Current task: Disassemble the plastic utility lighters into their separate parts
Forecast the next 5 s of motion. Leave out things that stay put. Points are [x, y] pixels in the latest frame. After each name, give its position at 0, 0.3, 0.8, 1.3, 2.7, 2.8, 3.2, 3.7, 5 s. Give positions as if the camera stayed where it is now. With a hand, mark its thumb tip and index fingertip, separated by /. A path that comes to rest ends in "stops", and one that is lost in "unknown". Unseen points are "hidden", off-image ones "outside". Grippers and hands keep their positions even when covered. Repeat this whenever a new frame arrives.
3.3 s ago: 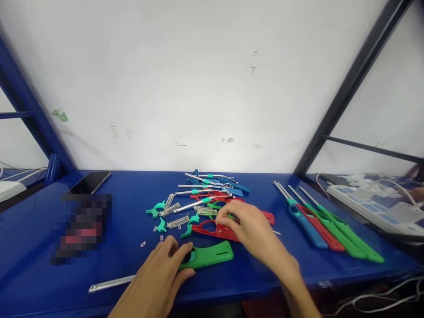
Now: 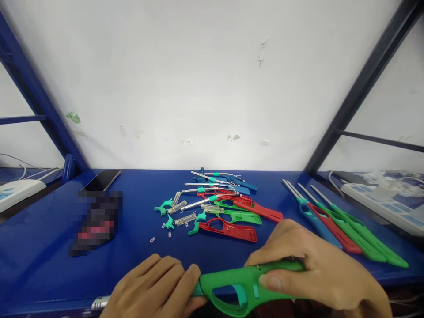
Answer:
green utility lighter body: [238, 288] [241, 284] [231, 271] [223, 261] [223, 257] [222, 256] [219, 257] [220, 253] [213, 238]
metal nozzle tube with teal collar: hidden hidden hidden [109, 282] [146, 264] [145, 264] [139, 269] [140, 264] [122, 261]
right hand: [259, 289]/[258, 299] [254, 279]/[257, 287] unknown

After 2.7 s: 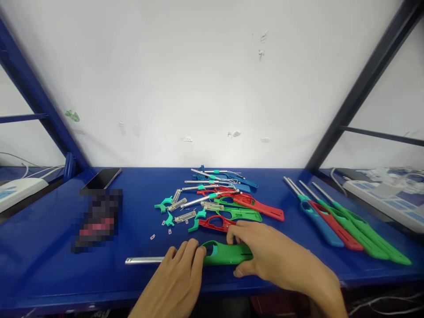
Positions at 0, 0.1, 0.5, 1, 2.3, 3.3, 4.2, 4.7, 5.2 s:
green utility lighter body: [222, 254] [221, 253] [218, 254] [220, 250] [213, 235] [209, 236] [192, 222] [192, 227] [190, 238]
clear fuel tank: hidden hidden hidden hidden hidden [218, 225] [245, 200] [228, 199] [223, 201]
teal lighter trigger: hidden hidden hidden hidden hidden [194, 240] [176, 229] [178, 233] [176, 240]
metal nozzle tube with teal collar: [146, 261] [145, 260] [138, 266] [139, 261] [120, 258] [92, 277] [70, 274] [79, 272] [95, 261]
left hand: [184, 271]/[206, 250] [183, 271]/[206, 250] [174, 277]/[203, 257] [179, 265]/[204, 252] [174, 250]/[193, 243] [175, 242]/[186, 235] [159, 233]/[167, 224] [166, 232]/[170, 225] [164, 234]/[171, 233]
right hand: [237, 275]/[234, 252] [235, 274]/[232, 251] [232, 271]/[229, 249] [233, 264]/[229, 246] [239, 250]/[235, 240] [226, 219]/[220, 222] [254, 200]/[247, 201] [237, 197]/[232, 201] [230, 198]/[225, 201]

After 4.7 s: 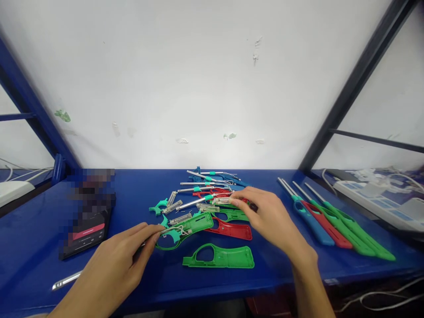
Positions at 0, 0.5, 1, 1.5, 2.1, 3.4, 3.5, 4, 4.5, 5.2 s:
green utility lighter body: [187, 230] [186, 241] [195, 243] [192, 245] [192, 245] [186, 245] [186, 246] [185, 245] [185, 246] [185, 241]
clear fuel tank: [224, 201] [219, 203] [194, 227] [189, 234] [200, 204] [191, 212] stops
teal lighter trigger: [174, 236] [172, 244] hidden hidden [175, 243] [173, 238] [174, 239] [163, 226] [183, 228] [183, 228]
metal nozzle tube with teal collar: [68, 280] [86, 268] [105, 255] [102, 256] [102, 256] [102, 256] [102, 256] [150, 244] [148, 245] [137, 232]
left hand: [161, 235]/[166, 228] [159, 238]/[166, 237] [180, 237]/[182, 223] [170, 240]/[182, 236] [168, 220]/[177, 220] [160, 235]/[168, 236] [161, 236]/[169, 237] [157, 227]/[160, 220] [151, 244]/[158, 239] [150, 230]/[149, 230]
right hand: [233, 199]/[228, 202] [226, 200]/[221, 203] [202, 219]/[201, 228] [198, 228]/[197, 237] [205, 206]/[205, 209] [194, 249]/[197, 249] [188, 252]/[195, 247] [191, 242]/[197, 248] [191, 241]/[199, 248] [196, 250]/[199, 247]

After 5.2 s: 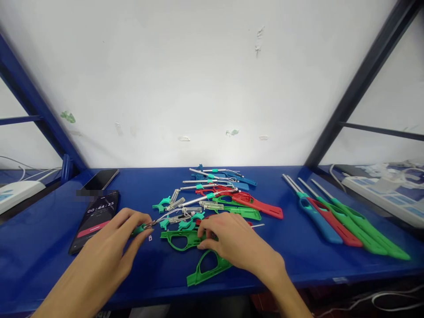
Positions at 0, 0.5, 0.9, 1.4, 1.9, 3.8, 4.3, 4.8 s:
green utility lighter body: [186, 238] [197, 240] [216, 239] [238, 221] [226, 208] stops
green lighter casing half: [217, 266] [217, 263] [223, 252] [247, 230] [243, 210] [239, 216] stops
small screwdriver: [254, 226] [254, 226] [254, 226] [254, 226] hidden [273, 222] [272, 220] [273, 217]
metal nozzle tube with teal collar: [140, 229] [171, 213] [179, 207] stops
blue utility lighter: [319, 219] [319, 219] [319, 219] [319, 219] [319, 219] hidden [220, 258] [221, 258]
left hand: [152, 227]/[152, 227] [179, 207]/[180, 206] [193, 241]/[200, 223] [237, 263]/[229, 225] [235, 231]/[226, 205] unknown
right hand: [198, 247]/[202, 244] [227, 277]/[224, 248] [232, 259]/[229, 244] [253, 235]/[250, 225] [262, 203]/[259, 191] [269, 192]/[280, 237] [264, 192]/[277, 235] [264, 188]/[277, 227]

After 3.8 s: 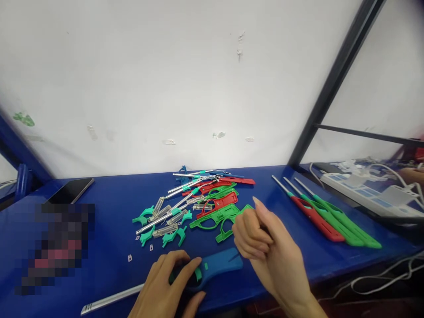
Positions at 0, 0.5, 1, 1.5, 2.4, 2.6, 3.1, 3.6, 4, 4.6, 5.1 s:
small screwdriver: [262, 230] [261, 227] [262, 223] [257, 225] [241, 232] [240, 235] [240, 236] [240, 230] [241, 237] [239, 230] [241, 234]
right hand: [256, 198]/[271, 245] [252, 198]/[267, 243] [252, 193]/[266, 234] [251, 198]/[252, 232] [240, 223]/[234, 224] [244, 227]/[232, 230] [242, 232]/[236, 233] [245, 223]/[236, 223] [241, 230]/[237, 229] [243, 223]/[235, 224] [237, 234]/[242, 235]

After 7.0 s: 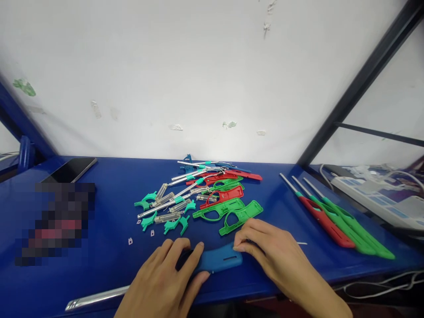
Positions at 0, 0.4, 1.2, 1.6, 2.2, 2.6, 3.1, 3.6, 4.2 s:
right hand: [237, 241]/[237, 252] [235, 239]/[236, 251] [235, 236]/[235, 247] [235, 237]/[236, 249] [241, 240]/[241, 253] [239, 235]/[238, 247] [195, 213]/[197, 220] [163, 200]/[169, 206] [161, 199]/[169, 205]

